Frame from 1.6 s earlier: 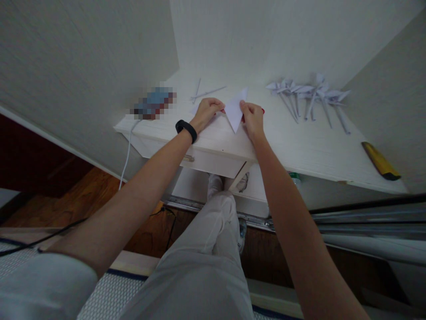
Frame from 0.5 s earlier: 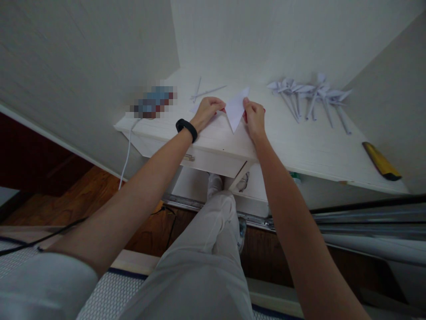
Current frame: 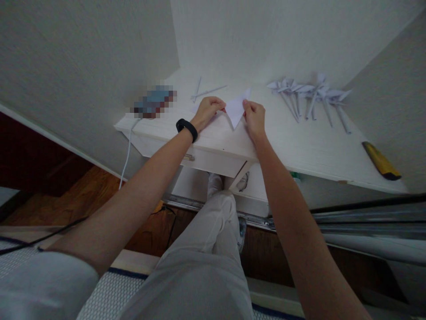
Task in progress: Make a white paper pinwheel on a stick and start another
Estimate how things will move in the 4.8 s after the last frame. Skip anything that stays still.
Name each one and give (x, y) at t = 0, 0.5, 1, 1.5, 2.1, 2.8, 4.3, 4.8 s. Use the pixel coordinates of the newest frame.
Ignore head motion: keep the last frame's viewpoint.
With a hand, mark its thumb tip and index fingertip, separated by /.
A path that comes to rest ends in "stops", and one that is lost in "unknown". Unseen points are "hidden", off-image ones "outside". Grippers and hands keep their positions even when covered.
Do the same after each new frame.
right hand: (245, 96)/(244, 112) (247, 96)/(246, 113) (247, 96)/(246, 113) (247, 96)/(247, 112) (251, 95)/(247, 111) stops

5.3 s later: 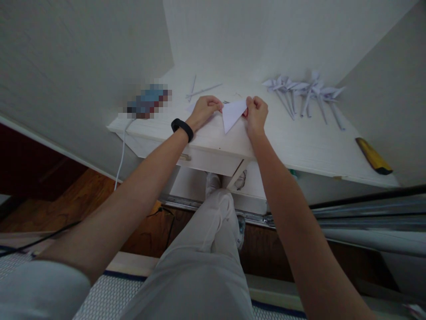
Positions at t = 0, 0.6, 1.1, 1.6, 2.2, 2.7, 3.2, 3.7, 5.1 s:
folded white paper triangle: (232, 113) (232, 113) (232, 113) (230, 113) (229, 109) (229, 107) (231, 106) (231, 105) (233, 100)

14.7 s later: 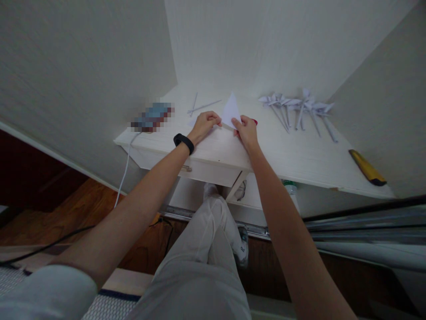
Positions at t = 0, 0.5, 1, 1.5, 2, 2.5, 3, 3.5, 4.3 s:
folded white paper triangle: (231, 114) (232, 114) (232, 114) (232, 116) (232, 120) (230, 120) (230, 122) (231, 124) (232, 125)
right hand: (232, 117)/(236, 127) (233, 116)/(235, 126) (237, 113)/(237, 127) (234, 114)/(234, 126) (234, 116)/(238, 126) (232, 117)/(236, 129) (234, 115)/(237, 128) (238, 113)/(237, 125) (240, 112)/(239, 124)

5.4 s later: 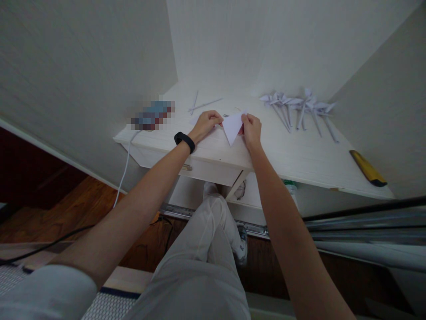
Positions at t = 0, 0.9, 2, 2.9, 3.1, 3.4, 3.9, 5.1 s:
folded white paper triangle: (232, 125) (233, 126) (232, 127) (231, 124) (231, 124) (230, 123) (229, 123) (228, 117)
left hand: (222, 120)/(222, 122) (222, 121)/(222, 123) (222, 121)/(222, 123) (220, 118)/(220, 120) (220, 118)/(220, 119) (219, 117)/(219, 118) (218, 117)/(218, 118) (215, 114)/(216, 115)
right hand: (244, 111)/(241, 124) (248, 109)/(242, 121) (247, 109)/(243, 122) (242, 111)/(240, 124) (242, 112)/(240, 125) (241, 111)/(239, 124) (239, 114)/(238, 124) (233, 116)/(235, 125)

